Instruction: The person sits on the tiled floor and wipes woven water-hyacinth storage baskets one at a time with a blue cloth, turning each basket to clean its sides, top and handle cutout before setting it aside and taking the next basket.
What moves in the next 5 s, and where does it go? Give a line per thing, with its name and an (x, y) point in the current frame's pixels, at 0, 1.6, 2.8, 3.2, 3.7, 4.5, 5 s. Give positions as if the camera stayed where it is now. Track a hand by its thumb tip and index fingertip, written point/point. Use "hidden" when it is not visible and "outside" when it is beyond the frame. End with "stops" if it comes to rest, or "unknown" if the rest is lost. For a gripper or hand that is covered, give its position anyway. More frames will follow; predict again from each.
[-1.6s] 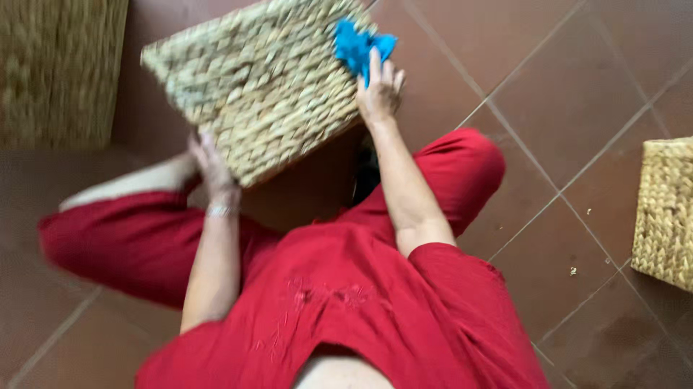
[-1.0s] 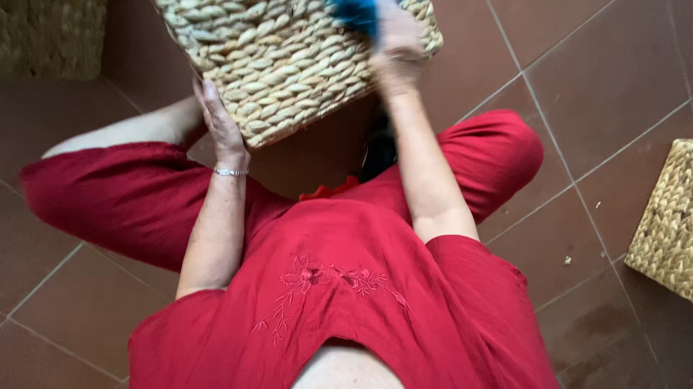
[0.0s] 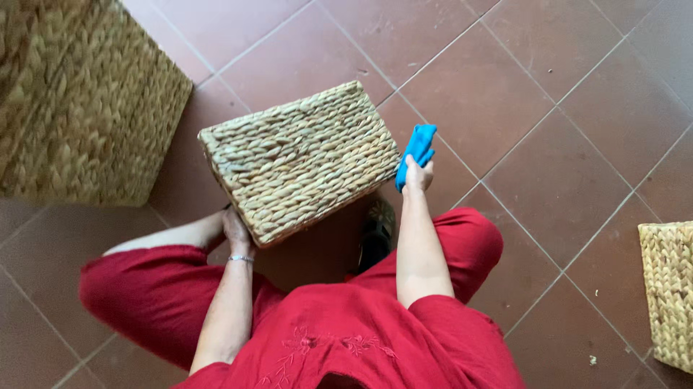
small rectangular woven basket: (300, 162) (334, 177) (354, 165) (343, 173) (333, 176) (334, 170) (338, 173)
blue cloth: (417, 151) (416, 146) (293, 179) (433, 135) (427, 140) (390, 135) (389, 132)
left hand: (231, 195)/(246, 189) (277, 202)/(267, 196) (267, 199)/(272, 189) (279, 198)/(268, 182) (311, 188)/(307, 170) (283, 193)/(263, 172) (252, 186)/(257, 179)
right hand: (405, 148)/(423, 142) (401, 144)/(412, 133) (334, 187)/(314, 167) (423, 132)/(446, 118) (414, 137)/(440, 120) (379, 151)/(389, 125) (398, 141)/(409, 118)

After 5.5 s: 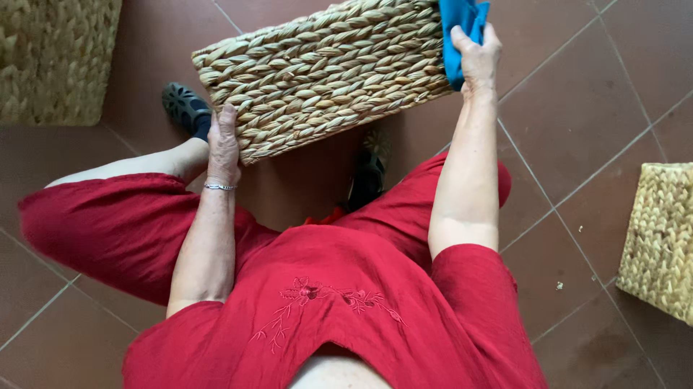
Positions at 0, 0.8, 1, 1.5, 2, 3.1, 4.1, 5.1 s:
small rectangular woven basket: (330, 78) (303, 88) (312, 96) (319, 99) (316, 83) (313, 101) (313, 68) (315, 89)
blue cloth: (460, 32) (377, 36) (241, 112) (417, 37) (282, 58) (405, 34) (298, 58) (271, 118)
left hand: (227, 102)/(233, 89) (262, 174)/(216, 138) (273, 185)/(235, 147) (264, 139)/(229, 123) (259, 121)/(220, 103) (259, 125)/(233, 108) (228, 86)/(218, 74) (134, 105)/(101, 91)
right hand: (455, 18)/(463, 4) (377, 60)/(384, 33) (281, 134)/(266, 105) (405, 62)/(426, 38) (303, 74)/(295, 37) (393, 60)/(419, 32) (304, 92)/(304, 56) (312, 146)/(294, 115)

